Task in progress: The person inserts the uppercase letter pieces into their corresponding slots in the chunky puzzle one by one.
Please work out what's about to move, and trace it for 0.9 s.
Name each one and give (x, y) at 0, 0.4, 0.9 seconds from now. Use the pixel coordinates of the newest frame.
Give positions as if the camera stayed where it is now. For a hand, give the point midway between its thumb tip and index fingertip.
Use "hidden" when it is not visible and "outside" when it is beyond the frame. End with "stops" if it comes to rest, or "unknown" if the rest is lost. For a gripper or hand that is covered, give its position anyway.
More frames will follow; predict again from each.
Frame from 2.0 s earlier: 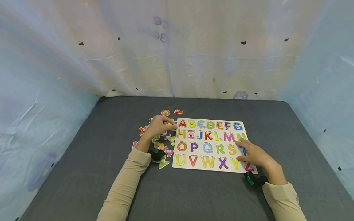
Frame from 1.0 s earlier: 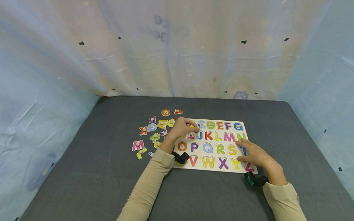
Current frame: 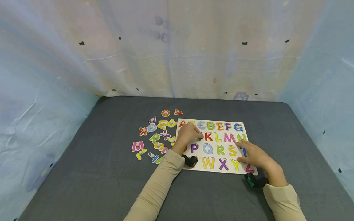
left hand: (199, 136) (199, 136) (191, 132)

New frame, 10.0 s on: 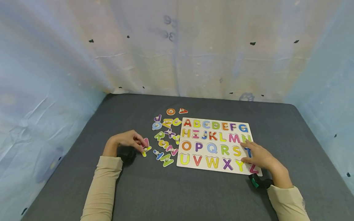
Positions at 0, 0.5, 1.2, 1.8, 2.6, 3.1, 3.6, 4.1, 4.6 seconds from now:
yellow-green letter L piece: (146, 150) (146, 151) (146, 149) (161, 138) (198, 137) (218, 138) (223, 138) stops
left hand: (142, 150) (142, 151) (143, 149) (157, 139) (195, 136) (215, 137) (220, 136) stops

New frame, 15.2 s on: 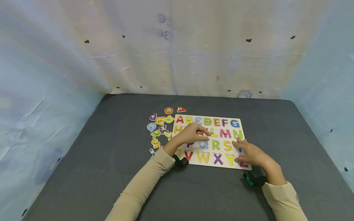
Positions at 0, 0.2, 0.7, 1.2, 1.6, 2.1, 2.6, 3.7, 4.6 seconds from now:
green letter N piece: (161, 159) (161, 159) (161, 159) (161, 159) (162, 160) (162, 159) (150, 143) (142, 141) (167, 131)
left hand: (208, 138) (199, 139) (175, 143) (160, 155) (158, 161) (159, 161) (147, 145) (139, 141) (161, 131)

